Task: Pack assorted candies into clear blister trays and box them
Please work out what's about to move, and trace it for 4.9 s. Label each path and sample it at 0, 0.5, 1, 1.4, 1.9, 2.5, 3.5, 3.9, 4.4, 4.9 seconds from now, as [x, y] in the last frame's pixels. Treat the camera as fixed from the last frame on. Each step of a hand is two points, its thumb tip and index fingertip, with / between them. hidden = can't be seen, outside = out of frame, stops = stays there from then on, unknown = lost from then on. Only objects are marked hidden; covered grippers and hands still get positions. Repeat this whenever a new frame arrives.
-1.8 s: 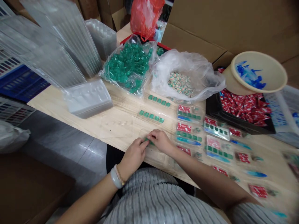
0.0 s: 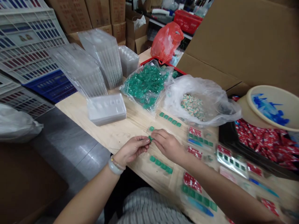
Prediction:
green square candy: [150, 138] [150, 145] [152, 143] [154, 149] [153, 153] hidden [146, 155] [139, 137] [138, 139] [138, 139]
green square candy: hidden [142, 145] [144, 143] [145, 142] [146, 141] [144, 146] [136, 153] [125, 149] [136, 152] [138, 147]
left hand: [151, 142]/[150, 142] [149, 148]/[149, 143] [149, 146]/[151, 145] [150, 152]/[149, 155] [150, 146]/[148, 145] [153, 154]/[148, 150] [136, 153]/[135, 156] [126, 145]/[127, 140] [135, 148]/[138, 141] [137, 149]/[140, 145]
right hand: [154, 140]/[149, 139] [152, 149]/[155, 145] [152, 145]/[155, 146] [156, 147]/[157, 149] [155, 151]/[157, 155] [154, 153]/[154, 153] [138, 155]/[135, 151] [138, 139]/[138, 138] [137, 156]/[133, 149] [141, 150]/[138, 148]

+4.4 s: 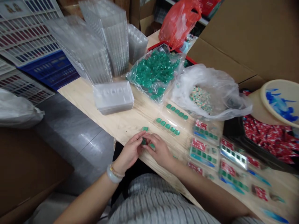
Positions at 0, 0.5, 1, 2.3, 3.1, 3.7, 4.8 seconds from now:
green square candy: [144, 142] [147, 137] [145, 135] [141, 128] stops
handful of green candies: hidden hidden hidden hidden hidden [147, 78] [156, 79]
left hand: [145, 138]/[146, 132] [147, 138]/[149, 135] [147, 137]/[144, 140] [134, 129]/[137, 126] [129, 123]/[133, 116] [142, 78]/[141, 78] [156, 78]/[157, 81]
right hand: [145, 146]/[142, 139] [150, 140]/[147, 138] [148, 137]/[147, 137] [140, 127]/[142, 129] [144, 121]/[144, 114] [152, 84]/[150, 81] [159, 76]/[159, 76]

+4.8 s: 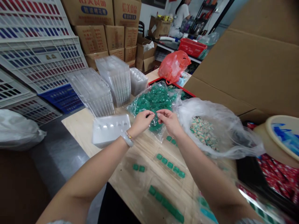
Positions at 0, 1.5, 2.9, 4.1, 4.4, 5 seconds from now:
handful of green candies: [154, 116] [120, 163] [130, 159] [114, 167] [115, 169] [117, 173]
left hand: [154, 115]/[155, 118] [120, 167]/[125, 155] [132, 151]/[128, 160] [111, 170]/[112, 163] [114, 173]/[113, 167] [116, 173]/[117, 177]
right hand: [157, 114]/[157, 113] [124, 164]/[120, 159] [146, 141]/[140, 140] [122, 167]/[125, 165] [119, 169]/[120, 164] [118, 174]/[122, 175]

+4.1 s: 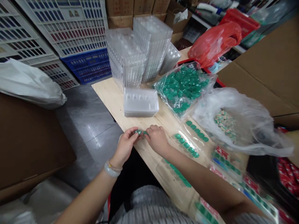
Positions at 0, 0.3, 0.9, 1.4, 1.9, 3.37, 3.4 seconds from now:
handful of green candies: [140, 133] [143, 133] [147, 136] [145, 135] [144, 131] hidden hidden
left hand: [140, 133]/[139, 129] [142, 136]/[140, 132] [147, 136]/[146, 139] [145, 135]/[144, 139] [134, 130]/[138, 131] [160, 141]/[163, 136] [162, 141]/[165, 138]
right hand: [145, 134]/[147, 134] [146, 134]/[146, 131] [150, 136]/[151, 138] [146, 139]/[146, 136] [145, 132]/[146, 132] [242, 71]/[240, 74] [235, 77]/[233, 79]

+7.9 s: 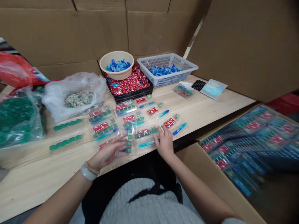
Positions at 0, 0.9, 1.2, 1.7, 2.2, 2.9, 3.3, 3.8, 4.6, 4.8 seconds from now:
clear blister tray with green candies: [147, 136] [147, 143] [151, 140] [148, 137] [147, 136] stops
clear blister tray with green candies: [126, 141] [142, 139] [138, 131] [136, 126] [138, 127] [179, 103] [178, 124] [170, 126] stops
clear blister tray with green candies: [66, 146] [66, 146] [66, 146] [66, 146] [66, 146] [66, 146] [66, 146] [66, 146] [66, 184] [41, 187]
clear blister tray with green candies: [68, 127] [68, 127] [68, 127] [68, 127] [68, 127] [68, 127] [68, 127] [68, 127] [68, 137] [67, 142]
left hand: [127, 143]/[129, 134] [135, 144]/[142, 136] [132, 130]/[139, 127] [131, 128]/[137, 122] [132, 128]/[137, 123] [171, 105]/[171, 103] [172, 123]/[170, 118] [75, 137]/[72, 133] [52, 204]/[62, 187] [13, 213]/[19, 201]
right hand: [154, 135]/[157, 127] [157, 144]/[160, 139] [154, 143]/[157, 146] [146, 139]/[143, 145] [149, 138]/[147, 136] [193, 101]/[194, 103] [187, 118]/[186, 118] [143, 112]/[141, 110] [64, 150]/[60, 133] [63, 153]/[59, 141]

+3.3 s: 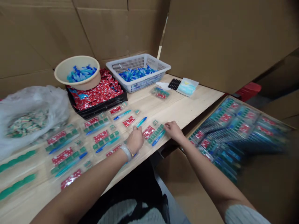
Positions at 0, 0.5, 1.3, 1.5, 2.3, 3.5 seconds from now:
clear blister tray with green candies: [155, 134] [146, 139] stops
clear blister tray with green candies: [17, 190] [17, 190] outside outside hidden [93, 135]
clear blister tray with green candies: [17, 163] [17, 163] [20, 179] [19, 188] [97, 120] [119, 116]
left hand: [146, 136]/[144, 130] [1, 198]/outside outside outside unknown
right hand: [163, 126]/[163, 126] [106, 135]/[106, 131] outside outside [103, 121]/[94, 117] [116, 108]/[118, 104]

